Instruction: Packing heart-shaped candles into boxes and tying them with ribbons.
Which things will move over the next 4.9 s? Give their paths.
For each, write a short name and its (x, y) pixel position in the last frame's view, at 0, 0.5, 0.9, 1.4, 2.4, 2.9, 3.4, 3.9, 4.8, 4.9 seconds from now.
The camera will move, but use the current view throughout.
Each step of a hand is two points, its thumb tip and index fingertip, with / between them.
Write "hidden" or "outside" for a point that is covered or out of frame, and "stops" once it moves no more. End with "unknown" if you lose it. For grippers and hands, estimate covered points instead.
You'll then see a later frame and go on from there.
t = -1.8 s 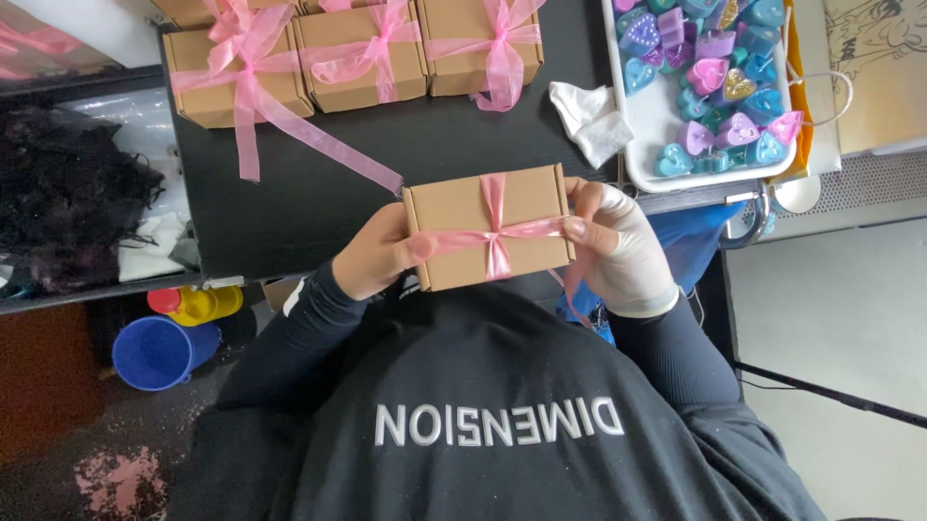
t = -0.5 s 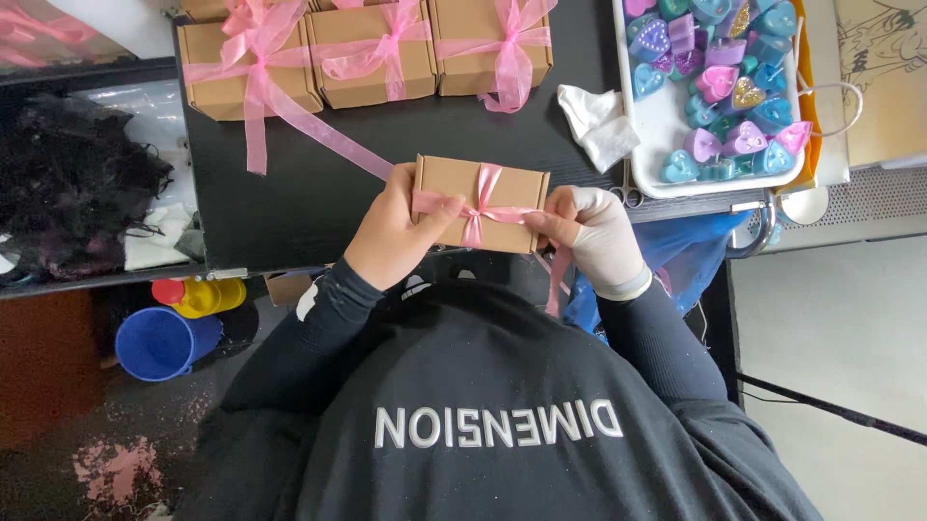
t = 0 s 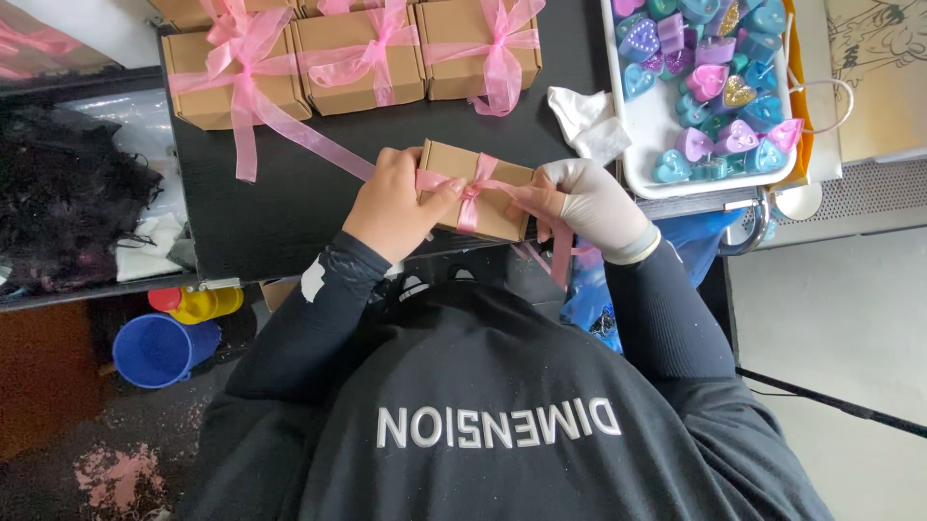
small brown cardboard box: (474, 191) (472, 196) (462, 195) (468, 198) (484, 198) (492, 196) (490, 193) (475, 199) (469, 212) (468, 215)
pink satin ribbon: (475, 188) (475, 190) (506, 198) (472, 185) (491, 192) (498, 186) (500, 195) (482, 204) (475, 213) (475, 218)
left hand: (456, 189)/(426, 158) (469, 187)/(410, 123) (522, 243)/(536, 220) (374, 111)/(367, 101) (487, 196)/(478, 188) (484, 191)/(486, 147) (494, 189)/(493, 152) (479, 190)/(520, 179) (478, 232)/(454, 168) (465, 236)/(421, 207)
right hand: (523, 191)/(546, 211) (534, 166)/(515, 191) (534, 176)/(516, 186) (535, 176)/(515, 202) (556, 185)/(526, 205) (495, 240)/(512, 194) (520, 260)/(532, 242) (602, 262)/(599, 258) (497, 229)/(514, 195) (498, 231)/(513, 201)

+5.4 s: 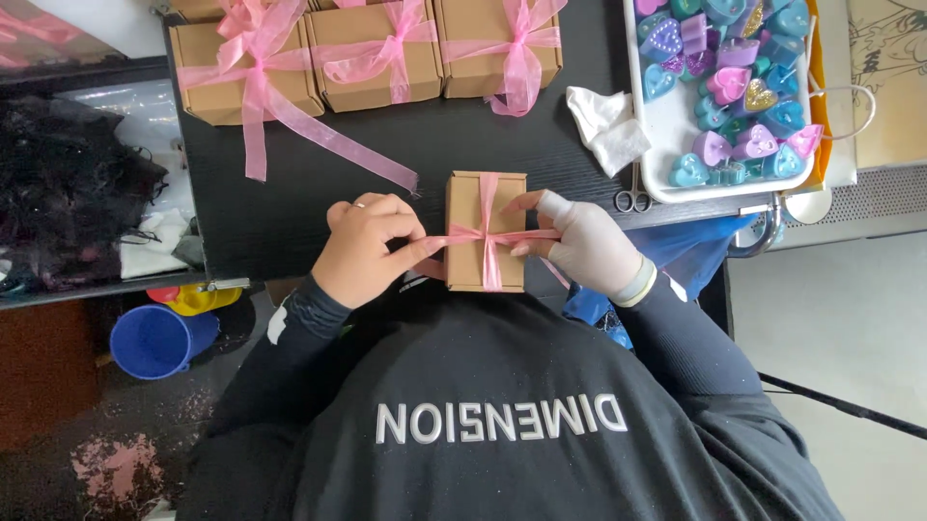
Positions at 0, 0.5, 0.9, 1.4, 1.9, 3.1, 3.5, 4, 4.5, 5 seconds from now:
small brown cardboard box: (485, 232) (491, 202) (491, 194) (489, 194) (487, 196) (482, 192) (478, 190) (485, 192) (482, 203) (487, 205)
pink satin ribbon: (485, 236) (485, 206) (482, 199) (480, 198) (479, 201) (473, 198) (472, 198) (483, 194) (497, 209) (507, 207)
left hand: (437, 244)/(415, 246) (444, 219)/(418, 227) (444, 262)/(420, 256) (417, 242)/(408, 244) (422, 226)/(423, 241) (430, 226)/(441, 239) (448, 218)/(455, 210) (481, 209)/(486, 191) (493, 221)/(501, 220) (497, 222)/(502, 193)
right hand: (517, 248)/(516, 208) (528, 224)/(510, 215) (519, 221)/(500, 208) (515, 217)/(489, 197) (513, 218)/(484, 196) (510, 213)/(484, 196) (508, 212)/(480, 194) (512, 212)/(500, 204) (512, 201)/(527, 170) (566, 187)/(557, 151)

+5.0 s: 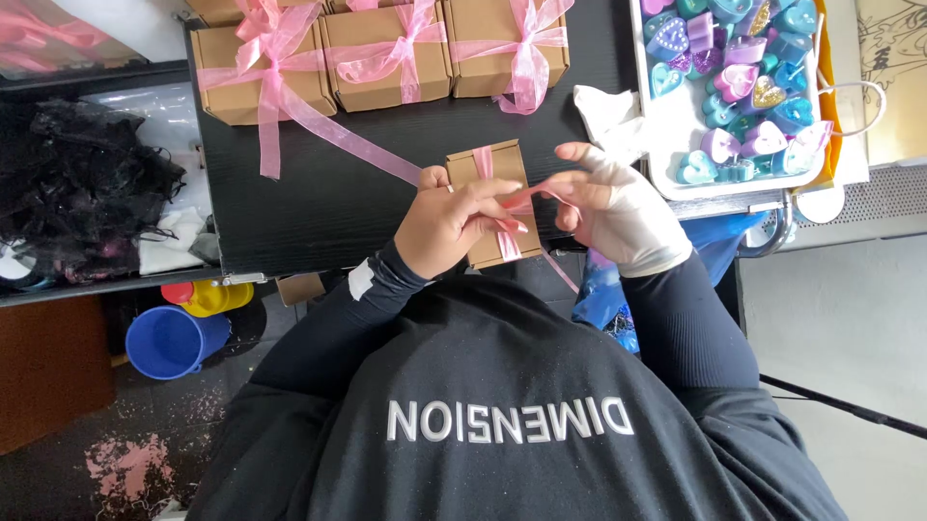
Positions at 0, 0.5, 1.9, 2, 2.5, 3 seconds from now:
pink satin ribbon: (511, 205) (504, 207) (492, 218) (491, 217) (496, 222) (499, 220)
left hand: (502, 221)/(507, 191) (499, 212)/(511, 202) (479, 227)/(468, 164) (463, 219)/(451, 165) (441, 221)/(412, 200) (443, 224)/(430, 214)
right hand: (570, 187)/(561, 152) (508, 249)/(529, 218) (521, 218)/(535, 220) (526, 214)/(544, 223) (537, 209)/(558, 217) (505, 257)/(514, 169)

